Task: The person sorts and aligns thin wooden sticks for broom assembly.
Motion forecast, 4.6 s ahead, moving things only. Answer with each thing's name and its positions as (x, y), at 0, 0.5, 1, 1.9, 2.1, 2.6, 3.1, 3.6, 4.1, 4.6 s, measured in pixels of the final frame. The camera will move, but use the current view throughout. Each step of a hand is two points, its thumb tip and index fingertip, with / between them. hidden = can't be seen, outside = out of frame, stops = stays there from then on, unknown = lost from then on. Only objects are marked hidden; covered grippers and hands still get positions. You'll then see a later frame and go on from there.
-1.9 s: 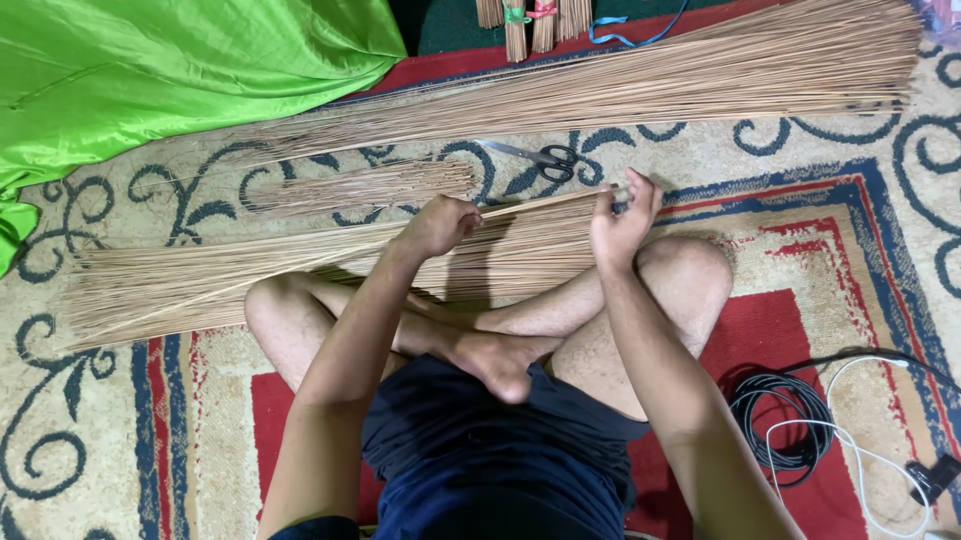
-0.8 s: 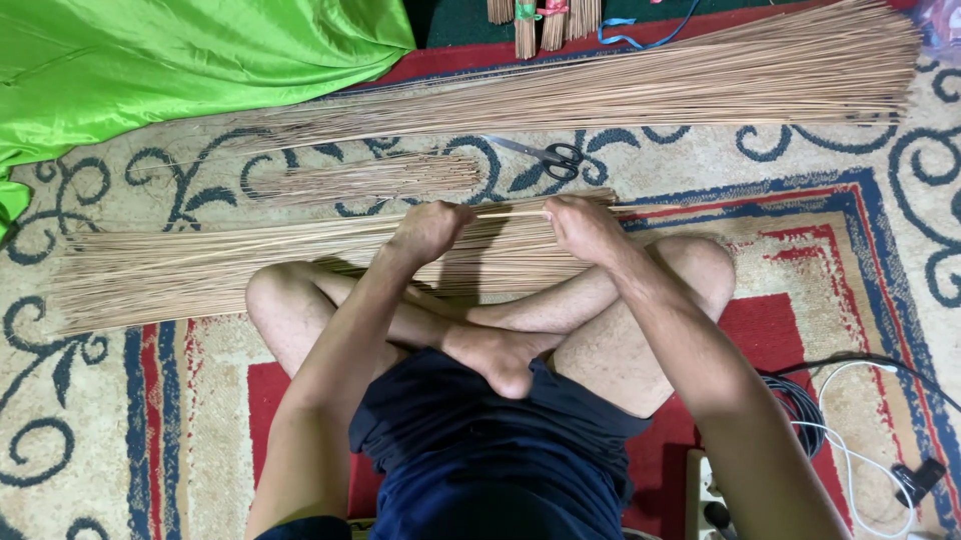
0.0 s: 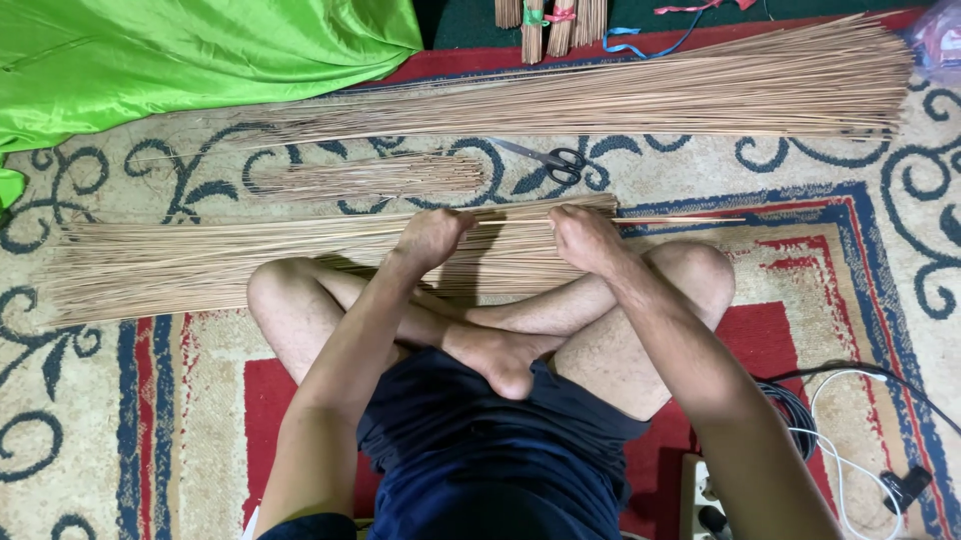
long thin wooden sticks (small bunch): (468, 222) (510, 220) (544, 226) (592, 228) (635, 226) (674, 228) (714, 228) (719, 246) (732, 260) (735, 258)
left hand: (463, 238)/(466, 236) (467, 235)/(470, 237) (482, 242)/(489, 239) (482, 241)/(490, 236) (460, 243)/(463, 238) (482, 239)/(486, 238) (460, 244)/(465, 242) (468, 248)/(474, 245) (464, 251)/(468, 251) (468, 253)/(469, 256)
right hand: (557, 230)/(553, 228) (541, 229)/(535, 225) (522, 235)/(520, 236) (523, 236)/(522, 237) (558, 230)/(557, 231) (512, 231)/(512, 232) (555, 230)/(552, 232) (521, 244)/(515, 245) (486, 246)/(483, 249) (488, 248)/(487, 252)

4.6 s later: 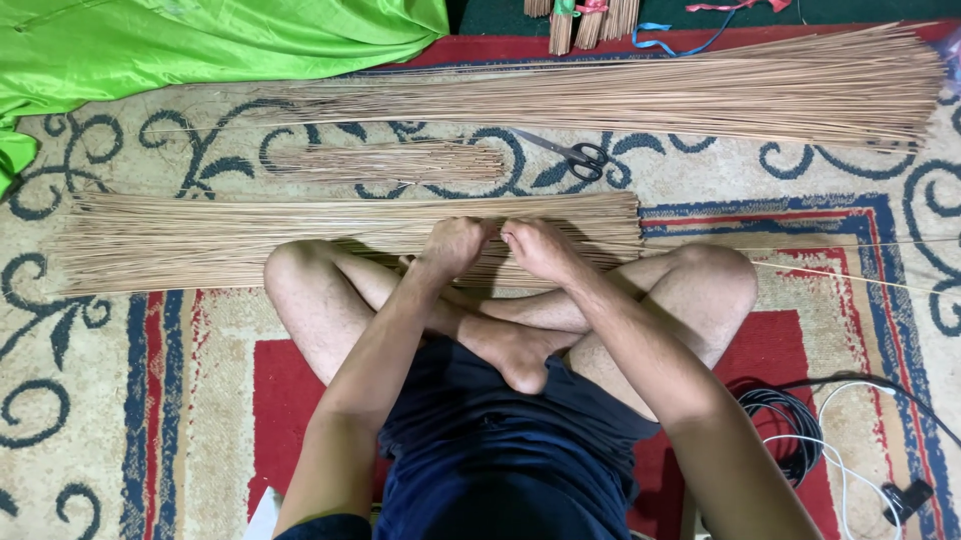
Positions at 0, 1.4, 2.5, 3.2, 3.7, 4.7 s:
long thin wooden sticks (small bunch): (758, 262) (741, 265) (716, 244) stops
left hand: (485, 243)/(485, 246) (496, 196)/(493, 174) (485, 189)/(484, 181) (487, 190)/(485, 186) (487, 195)/(487, 191) (487, 188)/(488, 183)
right hand: (506, 239)/(505, 243) (516, 208)/(513, 217) stops

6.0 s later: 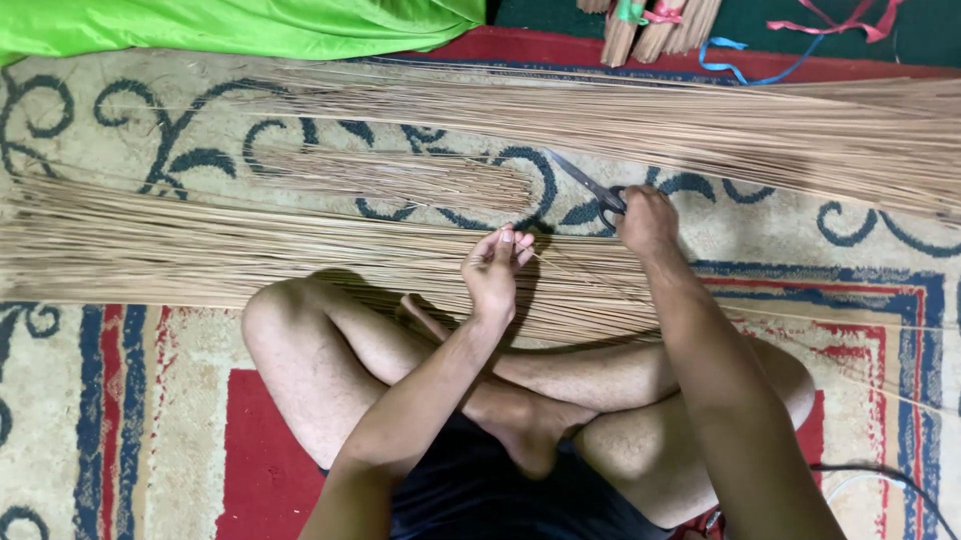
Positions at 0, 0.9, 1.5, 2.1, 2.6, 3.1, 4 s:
long thin wooden sticks (small bunch): (773, 333) (709, 328) (708, 327) (702, 328) (705, 330) (706, 329) (719, 327)
black-handled scissors: (599, 192) (537, 219) (527, 208) (514, 204) (522, 203) (520, 202) (493, 209)
left hand: (505, 234)/(510, 225) (483, 217)/(486, 206) (498, 218)/(501, 209) (501, 218)/(506, 207) (502, 218)/(508, 209) (503, 218)/(508, 211) (481, 224)/(488, 217)
right hand: (613, 220)/(622, 204) (550, 267)/(577, 234) (561, 226)/(583, 216) (537, 234)/(571, 204) (541, 235)/(572, 209) (539, 233)/(568, 206) (519, 212)/(530, 198)

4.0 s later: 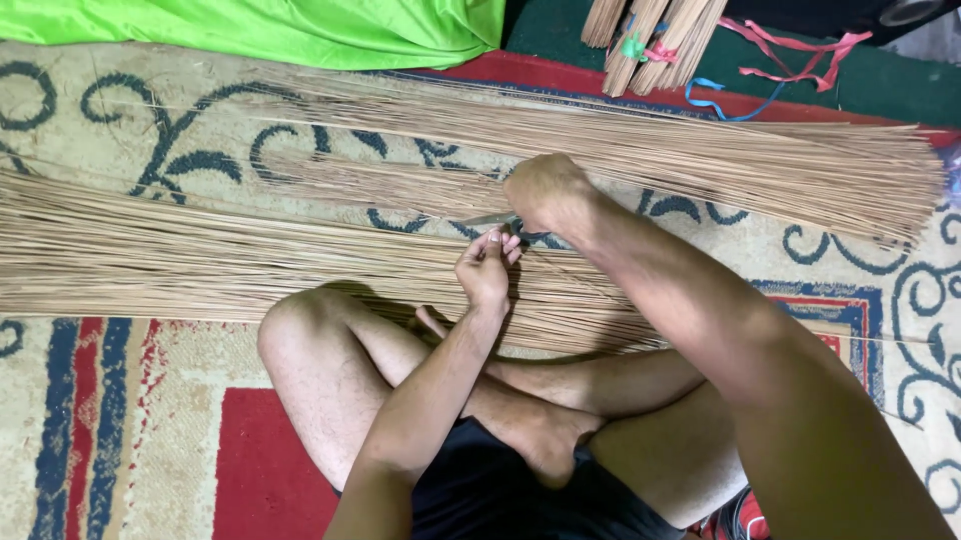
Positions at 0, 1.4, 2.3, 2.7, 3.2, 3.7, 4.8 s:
long thin wooden sticks (small bunch): (721, 330) (698, 313) (663, 295) (621, 293) (586, 277) (526, 273) (450, 272)
black-handled scissors: (508, 219) (605, 213) stops
left hand: (493, 234)/(498, 228) (402, 206)/(407, 198) (500, 274)/(500, 276) (543, 292)/(541, 279) (486, 266)/(493, 261) (538, 282)/(544, 281) (531, 284)/(530, 282)
right hand: (533, 223)/(541, 210) (588, 284)/(581, 283) (595, 288)/(591, 281) (588, 295)/(581, 293) (608, 288)/(602, 284) (599, 290)/(591, 286) (591, 288)/(584, 286)

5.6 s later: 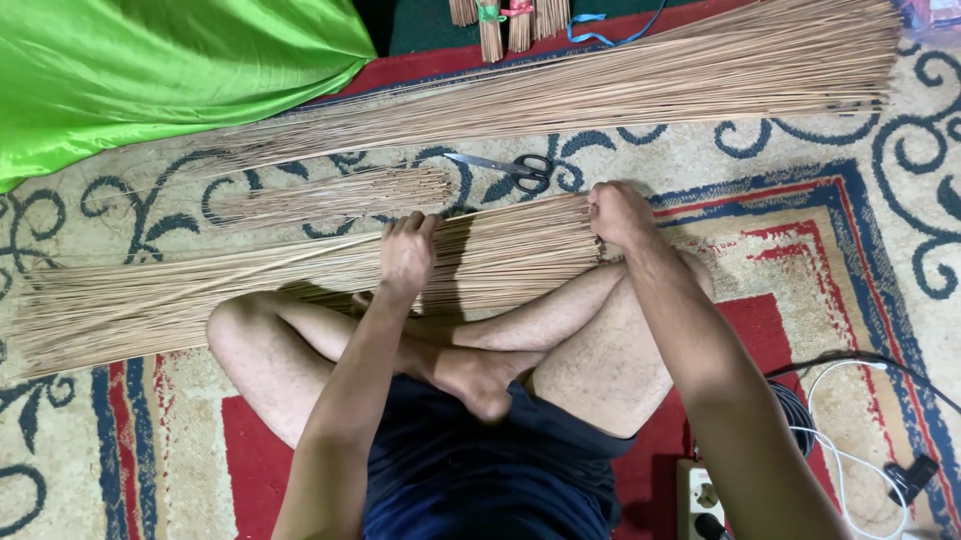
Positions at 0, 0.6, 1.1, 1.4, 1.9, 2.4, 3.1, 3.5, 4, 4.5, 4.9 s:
left hand: (428, 230)/(438, 224) (424, 241)/(435, 231) (426, 242)/(436, 231) (426, 243)/(436, 232) (428, 245)/(437, 234) (428, 246)/(439, 235) (454, 233)/(462, 231) (459, 237)/(469, 233) (463, 230)/(461, 214) (476, 241)/(462, 218) (476, 242)/(461, 218)
right hand: (592, 209)/(590, 209) (584, 214)/(585, 216) (580, 213)/(587, 217) (582, 215)/(585, 217) (579, 216)/(581, 219) (601, 208)/(593, 208) (603, 212)/(595, 208) (596, 217)/(592, 209) (590, 186)/(585, 201) (572, 174)/(583, 207) (574, 177)/(586, 208)

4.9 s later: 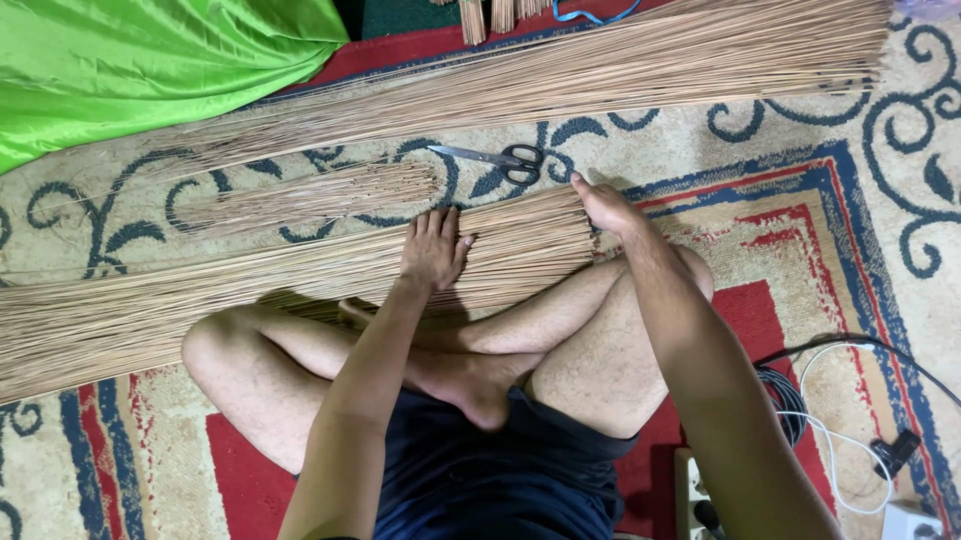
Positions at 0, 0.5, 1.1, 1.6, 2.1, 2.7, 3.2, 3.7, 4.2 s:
right hand: (573, 169)/(585, 199) (589, 197)/(583, 195) (585, 211)/(575, 213) (586, 209)/(583, 207) (586, 186)/(579, 181) (585, 188)/(577, 182) (586, 180)/(584, 171) (596, 189)/(587, 189) (564, 191)/(560, 175)

